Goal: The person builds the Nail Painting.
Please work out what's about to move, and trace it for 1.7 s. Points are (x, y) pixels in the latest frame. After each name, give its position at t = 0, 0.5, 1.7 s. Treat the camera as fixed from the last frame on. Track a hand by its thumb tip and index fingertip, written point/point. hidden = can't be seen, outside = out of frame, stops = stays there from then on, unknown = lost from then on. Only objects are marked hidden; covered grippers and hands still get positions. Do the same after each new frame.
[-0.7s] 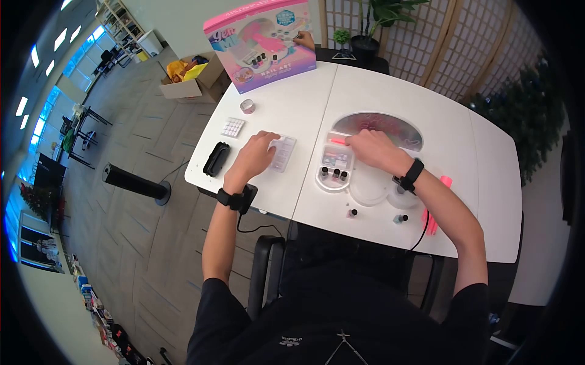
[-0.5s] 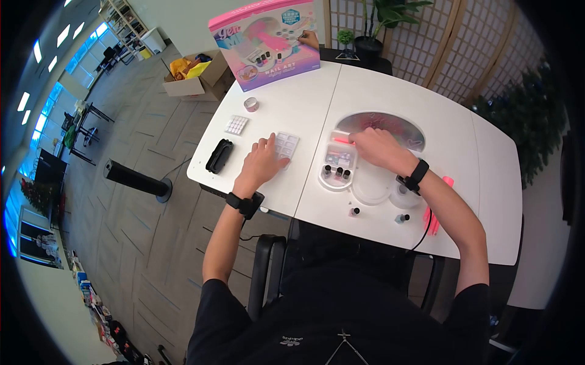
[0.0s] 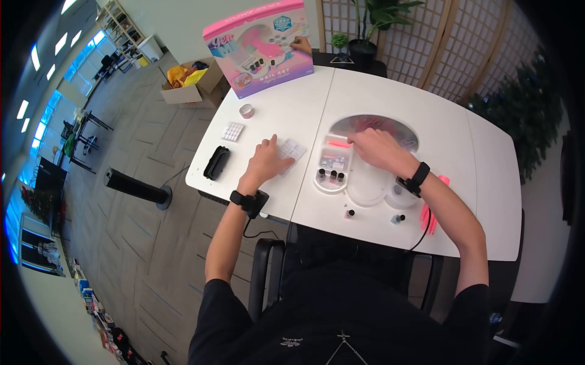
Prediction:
clear plastic case of fake nails: (289, 155) (290, 157) (340, 134)
left hand: (288, 163)/(272, 135) (288, 156)/(283, 138) (333, 131)/(326, 118)
right hand: (359, 144)/(355, 143) (363, 148)/(362, 147) (362, 169)/(356, 165)

